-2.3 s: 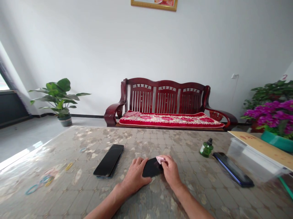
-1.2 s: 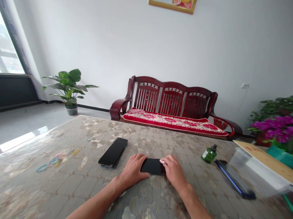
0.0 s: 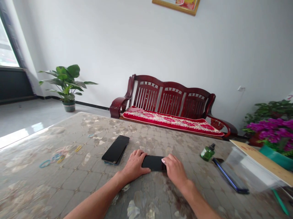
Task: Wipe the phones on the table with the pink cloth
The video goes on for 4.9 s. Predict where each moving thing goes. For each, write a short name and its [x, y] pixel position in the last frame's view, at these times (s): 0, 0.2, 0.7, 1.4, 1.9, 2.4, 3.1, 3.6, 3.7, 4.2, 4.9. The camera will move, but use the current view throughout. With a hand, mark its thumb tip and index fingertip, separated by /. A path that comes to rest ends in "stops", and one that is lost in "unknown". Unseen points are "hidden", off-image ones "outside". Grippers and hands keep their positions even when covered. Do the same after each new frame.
pink cloth: [163, 161] [163, 164] [154, 161] [151, 155] [147, 160] [159, 164] [163, 163] [154, 158] [152, 156] [147, 157] [145, 162]
right hand: [166, 161]/[162, 162] [166, 164]/[162, 166] [158, 161]/[154, 163] [153, 155]/[150, 157] [150, 161]/[146, 164] [162, 164]/[158, 166] [166, 163]/[163, 165] [157, 158]/[153, 161] [155, 156]/[152, 158] [150, 156]/[147, 159] [148, 161]/[145, 164]

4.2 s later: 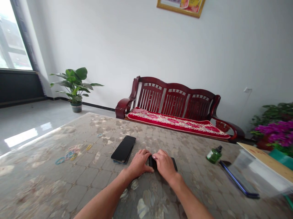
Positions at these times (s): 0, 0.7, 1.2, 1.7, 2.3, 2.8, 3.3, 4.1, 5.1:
pink cloth: [154, 157] [152, 162] [155, 160] [164, 163] [151, 165] [159, 157] [176, 154] stops
black smartphone: [162, 164] [163, 163] [163, 163] [160, 163] [164, 163] [157, 162] [163, 163] [162, 163] [202, 167]
left hand: [153, 172]/[152, 157] [153, 171]/[153, 156] [153, 171]/[153, 156] [153, 170]/[152, 156] [152, 171]/[153, 156] [152, 171]/[152, 156] [151, 170]/[152, 156] [153, 163]/[153, 154] [161, 160]/[157, 155]
right hand: [157, 157]/[153, 159] [155, 161]/[152, 164] [158, 160]/[155, 162] [167, 163]/[164, 165] [155, 165]/[150, 169] [163, 158]/[158, 160] [182, 157]/[175, 153] [161, 172]/[162, 153] [201, 178]/[202, 158]

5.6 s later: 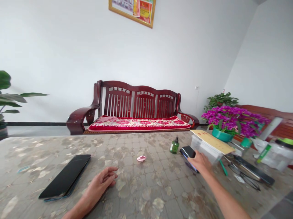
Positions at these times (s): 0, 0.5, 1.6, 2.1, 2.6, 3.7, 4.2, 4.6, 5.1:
pink cloth: [141, 159] [141, 159] [141, 159] [139, 159] [140, 158] [145, 155] [145, 154] [145, 154] [137, 159]
black smartphone: [190, 153] [188, 153] [192, 159] stops
black smartphone: [67, 176] [67, 176] [67, 176] [72, 170] [75, 170] [118, 168] [118, 176] stops
left hand: [117, 176]/[117, 171] [117, 175]/[118, 172] [111, 175]/[115, 170] [82, 173]/[77, 161] [80, 174]/[76, 164] [124, 175]/[118, 162] [112, 190]/[115, 173] [113, 197]/[117, 178] [112, 198]/[120, 181]
right hand: [190, 157]/[195, 152] [187, 157]/[192, 152] [142, 164]/[142, 152] [142, 160]/[138, 157] [143, 159]/[138, 156] [145, 156]/[144, 154] [145, 155]/[144, 153] [145, 155]/[144, 152] [140, 161]/[136, 158]

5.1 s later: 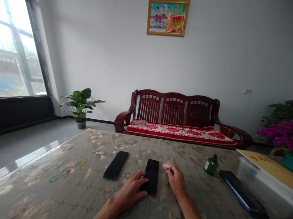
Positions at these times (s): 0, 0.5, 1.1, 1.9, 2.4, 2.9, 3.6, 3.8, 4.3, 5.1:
pink cloth: [167, 166] [158, 170] [162, 177] [159, 164] [156, 164] [155, 164] [155, 170] [156, 169] [158, 172] [162, 171]
black smartphone: [151, 176] [154, 179] [157, 182] [158, 182] [158, 183] [158, 184] [158, 185] [158, 184] stops
left hand: [144, 196]/[150, 182] [148, 200]/[157, 188] [154, 202]/[159, 195] [155, 202]/[161, 195] [155, 203]/[160, 196] [154, 204]/[160, 197] [153, 204]/[159, 197] [153, 204]/[158, 196] [153, 203]/[159, 196] [154, 202]/[159, 196]
right hand: [169, 170]/[165, 165] [161, 171]/[157, 169] [165, 176]/[161, 179] [162, 165]/[159, 168] [159, 165]/[156, 168] [158, 164]/[155, 167] [157, 169]/[154, 172] [158, 168]/[156, 171] [161, 171]/[158, 174] [165, 171]/[162, 173]

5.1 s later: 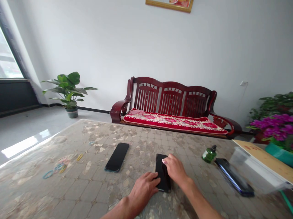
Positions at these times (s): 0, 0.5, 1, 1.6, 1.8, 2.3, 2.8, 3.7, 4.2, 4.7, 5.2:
pink cloth: [164, 161] [161, 161] [157, 159] [158, 165] [161, 165] [172, 157] [175, 157] [163, 164] [164, 160] [163, 158] [161, 157]
black smartphone: [163, 173] [163, 173] [162, 173] [162, 173] [162, 172] [162, 171] [161, 171] [153, 166] stops
left hand: [158, 189]/[162, 183] [158, 188]/[162, 183] [158, 187]/[162, 183] [158, 188]/[162, 183] [157, 188]/[162, 183] [149, 181]/[162, 174] [152, 173]/[167, 163] [145, 180]/[145, 163] [146, 180]/[145, 163] stops
right hand: [167, 161]/[163, 163] [164, 160]/[161, 163] [160, 159]/[157, 162] [161, 164]/[158, 167] [163, 166]/[160, 168] [172, 159]/[170, 155] [174, 157]/[172, 154] [165, 165]/[162, 167] [166, 161]/[163, 164] [164, 158]/[161, 161] [163, 157]/[159, 160]

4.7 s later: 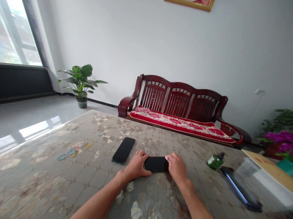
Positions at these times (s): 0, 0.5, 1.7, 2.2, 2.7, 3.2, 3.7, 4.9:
pink cloth: [167, 158] [165, 157] [159, 163] [165, 158] [161, 162] [161, 151] [158, 149] [156, 149]
left hand: [150, 175]/[150, 159] [149, 175]/[150, 158] [150, 173]/[150, 158] [154, 176]/[149, 163] [154, 179]/[159, 169] [154, 176]/[160, 171] stops
right hand: [168, 158]/[165, 160] [167, 157]/[163, 159] [163, 163]/[159, 165] [165, 159]/[162, 157] [165, 162]/[160, 164] [163, 151]/[160, 153] [160, 149]/[157, 151] [158, 149]/[156, 152]

